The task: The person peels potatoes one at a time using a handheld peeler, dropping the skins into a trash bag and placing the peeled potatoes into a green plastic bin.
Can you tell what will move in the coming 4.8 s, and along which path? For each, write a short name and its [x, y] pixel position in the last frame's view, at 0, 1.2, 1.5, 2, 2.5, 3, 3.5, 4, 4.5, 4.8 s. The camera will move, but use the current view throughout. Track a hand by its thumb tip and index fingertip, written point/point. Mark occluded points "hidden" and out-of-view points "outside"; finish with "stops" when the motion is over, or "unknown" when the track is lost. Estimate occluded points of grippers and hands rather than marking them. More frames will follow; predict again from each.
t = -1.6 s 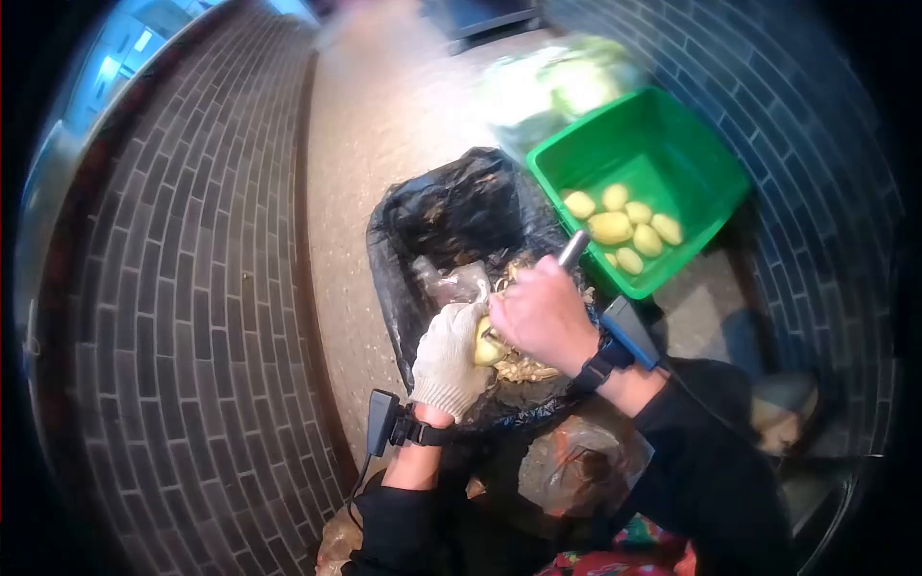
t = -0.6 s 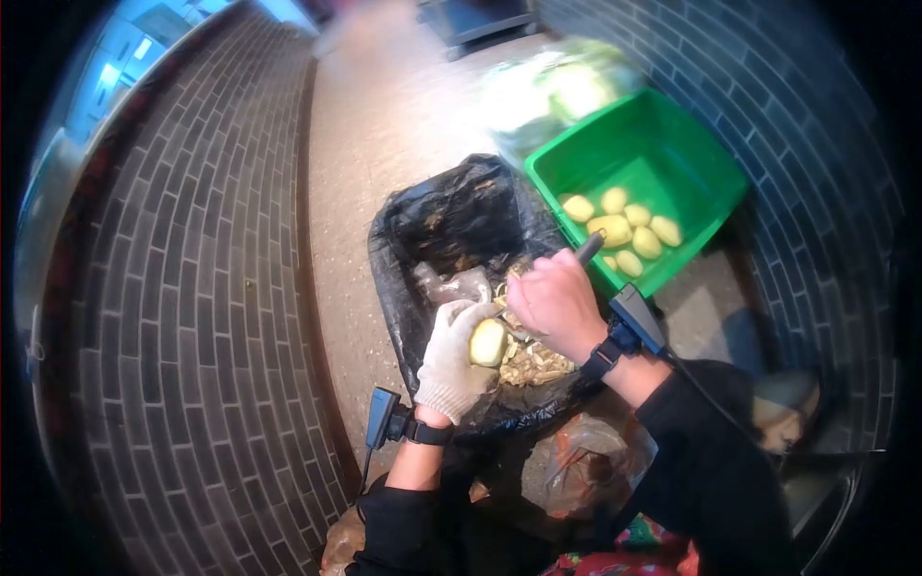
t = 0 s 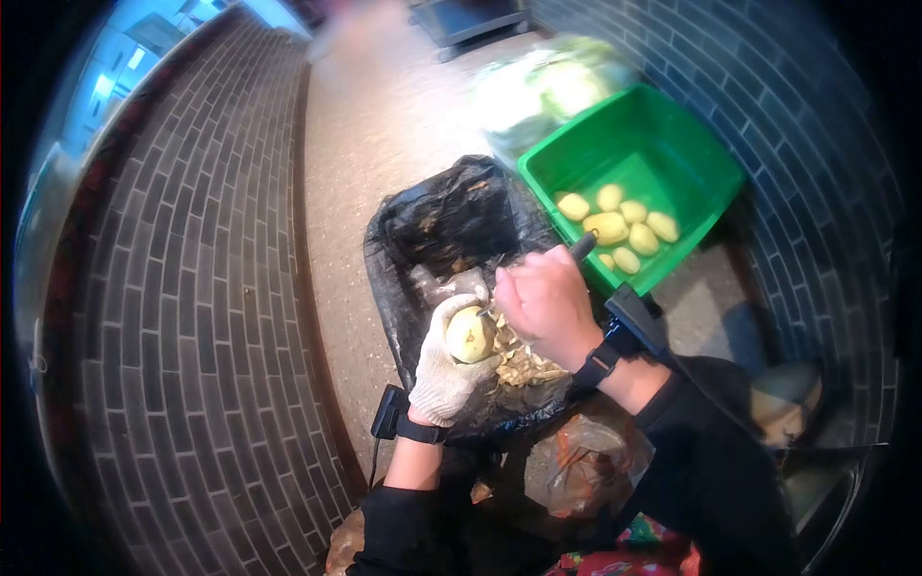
metal Y-shaped peeler: [536, 281] [519, 300] [540, 274] [523, 286] [535, 281] [547, 274] [563, 278] [530, 283] [530, 297] [556, 276]
small peeled potato: [470, 334] [475, 339] [466, 336] [481, 347] [476, 348] [473, 345] [451, 317] [455, 315] [479, 319] [470, 331]
left hand: [500, 362]/[475, 303] [505, 362]/[481, 305] [494, 365]/[474, 307] [494, 370]/[485, 322] [491, 380]/[491, 326] [495, 382]/[489, 315] [426, 314]/[447, 291] [422, 294]/[466, 291] [449, 304]/[475, 294] [448, 318]/[457, 303]
right hand: [495, 278]/[515, 307] [484, 291]/[500, 317] [504, 262]/[520, 292] [482, 293]/[505, 316] [492, 282]/[514, 303] [506, 266]/[527, 293] [511, 289]/[540, 296] [497, 290]/[520, 288] [493, 291]/[512, 310] [512, 267]/[532, 291]

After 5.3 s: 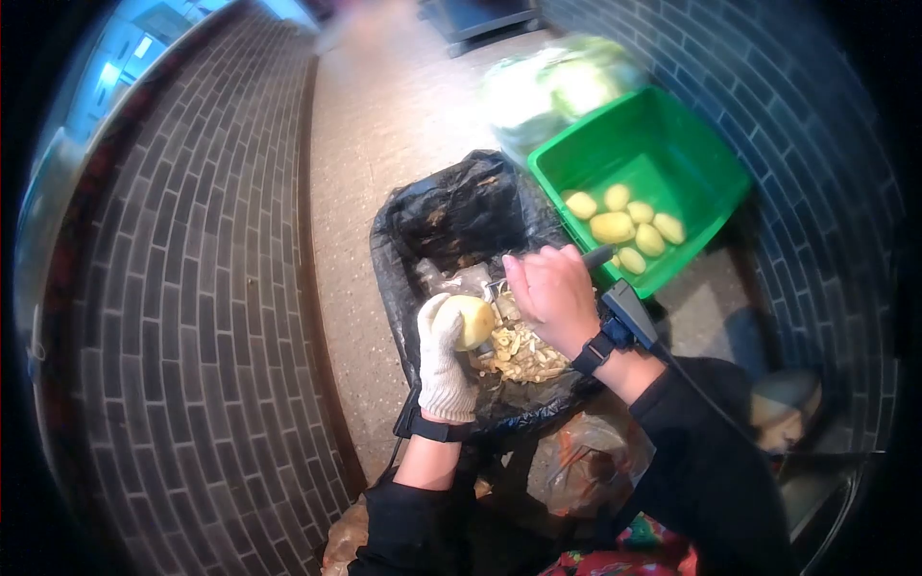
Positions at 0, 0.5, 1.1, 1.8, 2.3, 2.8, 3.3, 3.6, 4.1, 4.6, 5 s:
metal Y-shaped peeler: [547, 279] [542, 284] [577, 271] [656, 236] [727, 207] [626, 240] [596, 287] [603, 288] [643, 300] [660, 283] [682, 303]
small peeled potato: [468, 321] [469, 316] [475, 326] [528, 266] [560, 258] [586, 253] [606, 248] stops
left hand: [448, 311]/[447, 296] [451, 307]/[445, 291] [459, 313]/[450, 296] [551, 259]/[528, 236] [652, 261]/[649, 252] [682, 297]/[645, 309] [528, 311]/[517, 290] [569, 304]/[573, 312] [599, 487]/[597, 473] [664, 378]/[652, 378] [625, 447]/[623, 439]
right hand: [508, 262]/[527, 291] [495, 273]/[515, 298] [524, 258]/[543, 282] [641, 202]/[635, 243] [739, 178]/[717, 216] [629, 241]/[630, 243] [598, 274]/[595, 278] [601, 287]/[590, 273] [656, 286]/[651, 294] [670, 281]/[661, 269] [693, 296]/[678, 292]

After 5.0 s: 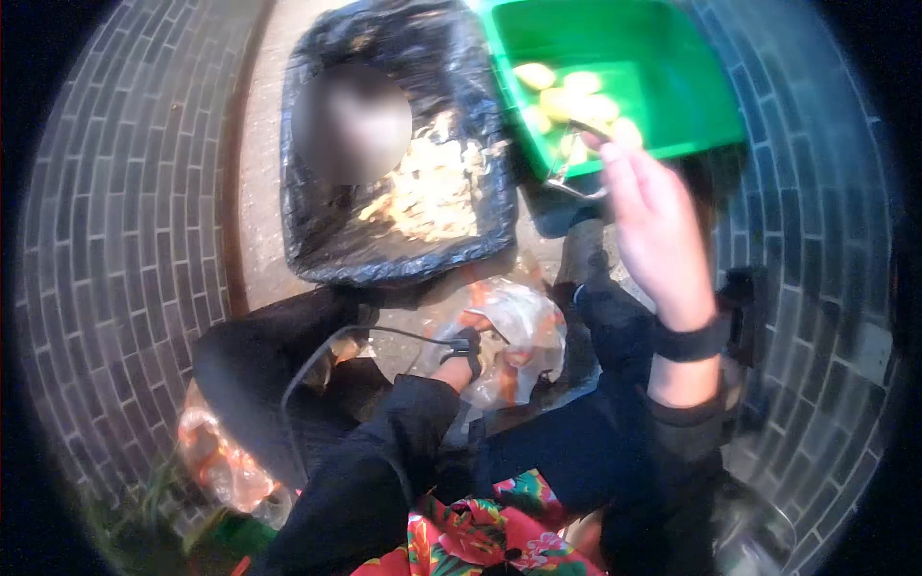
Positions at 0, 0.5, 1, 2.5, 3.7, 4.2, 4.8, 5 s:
metal Y-shaped peeler: [591, 158] [654, 177] [610, 160] [448, 111] [416, 83] [386, 78] [456, 90] [431, 78]
large potato: hidden hidden hidden [269, 193] [336, 137] [329, 125] [313, 137] [304, 112]
left hand: [505, 347]/[505, 338] [536, 328]/[534, 326] [524, 340]/[517, 330] [246, 174]/[295, 142] [344, 146]/[357, 114] [315, 116]/[341, 98] [297, 156]/[342, 103] [282, 105]/[318, 81]
right hand: [608, 150]/[590, 146] [670, 148]/[653, 158] [637, 146]/[618, 146] [455, 86]/[442, 97] [372, 72]/[393, 111] [341, 60]/[362, 109] [410, 66]/[432, 105] [391, 52]/[414, 99]

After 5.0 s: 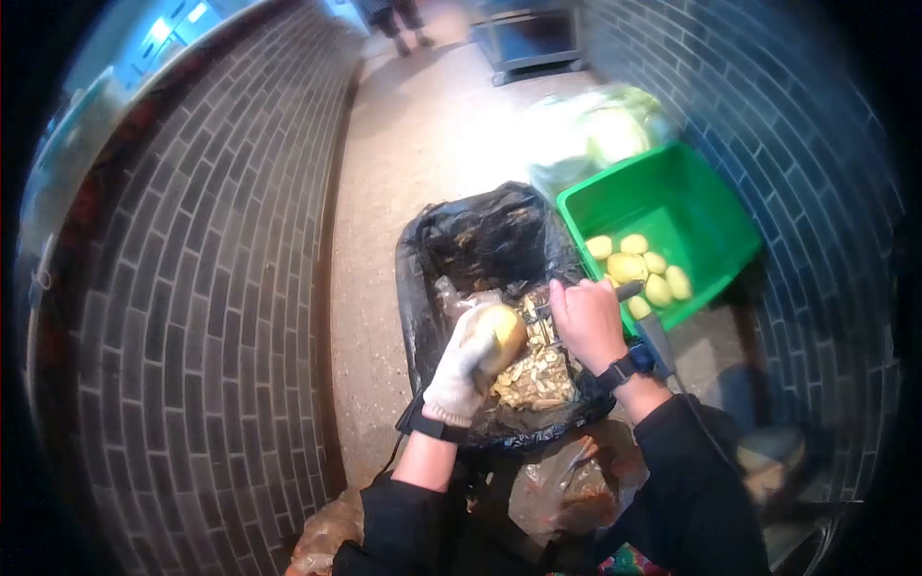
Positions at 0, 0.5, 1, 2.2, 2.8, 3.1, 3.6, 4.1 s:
metal Y-shaped peeler: [579, 304] [581, 302] [576, 315] [600, 307] [635, 294] [595, 309] [589, 297] [578, 306]
large potato: [498, 334] [519, 346] [509, 330] [537, 326] [556, 333] [527, 325] [513, 339] [486, 340]
left hand: [492, 332]/[494, 304] [525, 359]/[517, 315] [512, 330]/[501, 299] [510, 297]/[532, 294] [538, 301]/[554, 293] [500, 295]/[526, 292] [502, 312]/[512, 302] [454, 311]/[488, 310]
right hand: [552, 285]/[564, 317] [551, 288]/[564, 318] [543, 297]/[551, 328] [563, 291]/[573, 320] [599, 273]/[607, 300] [560, 293]/[567, 320] [556, 282]/[563, 309] [541, 291]/[550, 319]

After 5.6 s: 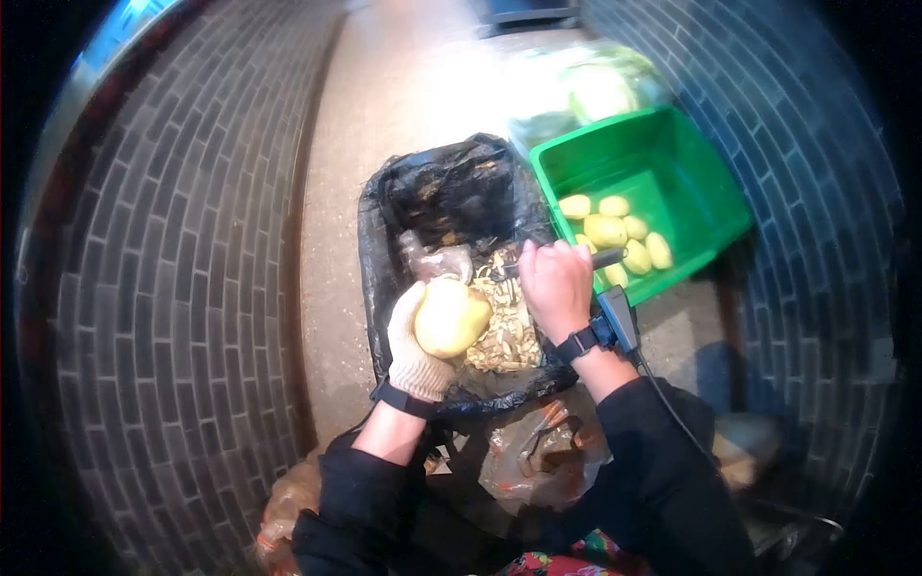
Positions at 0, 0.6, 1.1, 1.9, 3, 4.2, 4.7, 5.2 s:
metal Y-shaped peeler: [556, 266] [545, 275] [559, 268] [563, 264] [567, 271] [586, 274] [555, 281] [584, 275]
large potato: [449, 317] [454, 303] [486, 318] [469, 314] [479, 324] [508, 315] [496, 318] [496, 327]
left hand: [412, 281]/[450, 277] [413, 275]/[455, 271] [474, 312]/[483, 280] [493, 338]/[475, 279] [493, 341]/[481, 285] [518, 337]/[510, 280] [518, 344]/[503, 285] [517, 362]/[496, 293]
right hand: [521, 250]/[530, 275] [515, 257]/[523, 288] [521, 259]/[536, 284] [528, 249]/[542, 277] [520, 260]/[535, 286] [546, 257]/[558, 287] [514, 270]/[536, 297] [546, 257]/[557, 284]

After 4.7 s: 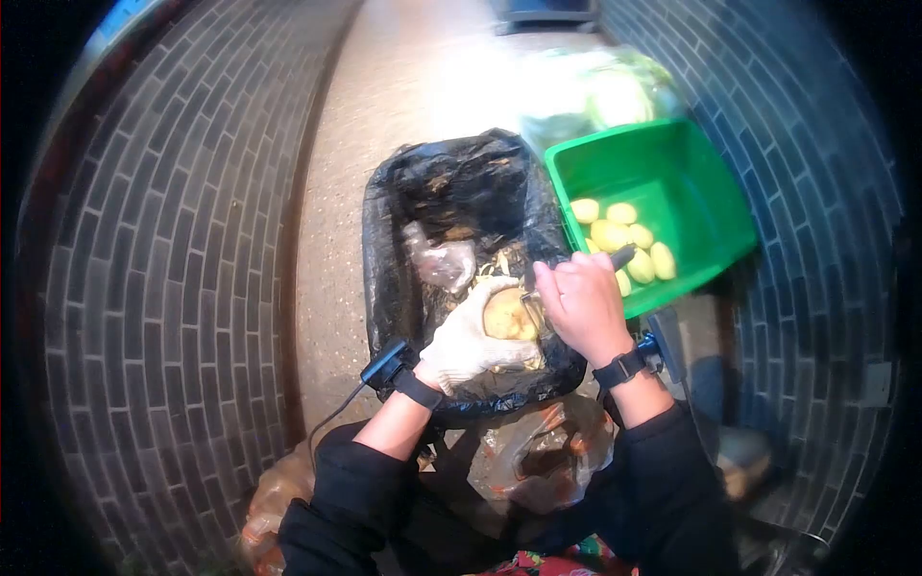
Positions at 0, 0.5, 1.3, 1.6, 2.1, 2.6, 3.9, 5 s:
metal Y-shaped peeler: [575, 285] [599, 281] [590, 284] [574, 288] [586, 282] [550, 294] [576, 282] [558, 296]
large potato: [510, 318] [512, 328] [509, 335] [493, 310] [512, 341] [489, 323] [488, 314] [495, 324]
left hand: [533, 347]/[518, 285] [531, 365]/[512, 293] [525, 378]/[515, 305] [513, 347]/[494, 286] [525, 386]/[521, 313] [502, 358]/[499, 295] [508, 353]/[488, 280] [507, 358]/[491, 292]
right hand: [534, 270]/[553, 299] [563, 259]/[571, 288] [550, 268]/[563, 291] [534, 277]/[548, 308] [547, 271]/[558, 295] [516, 288]/[526, 314] [545, 263]/[552, 298] [521, 283]/[538, 311]

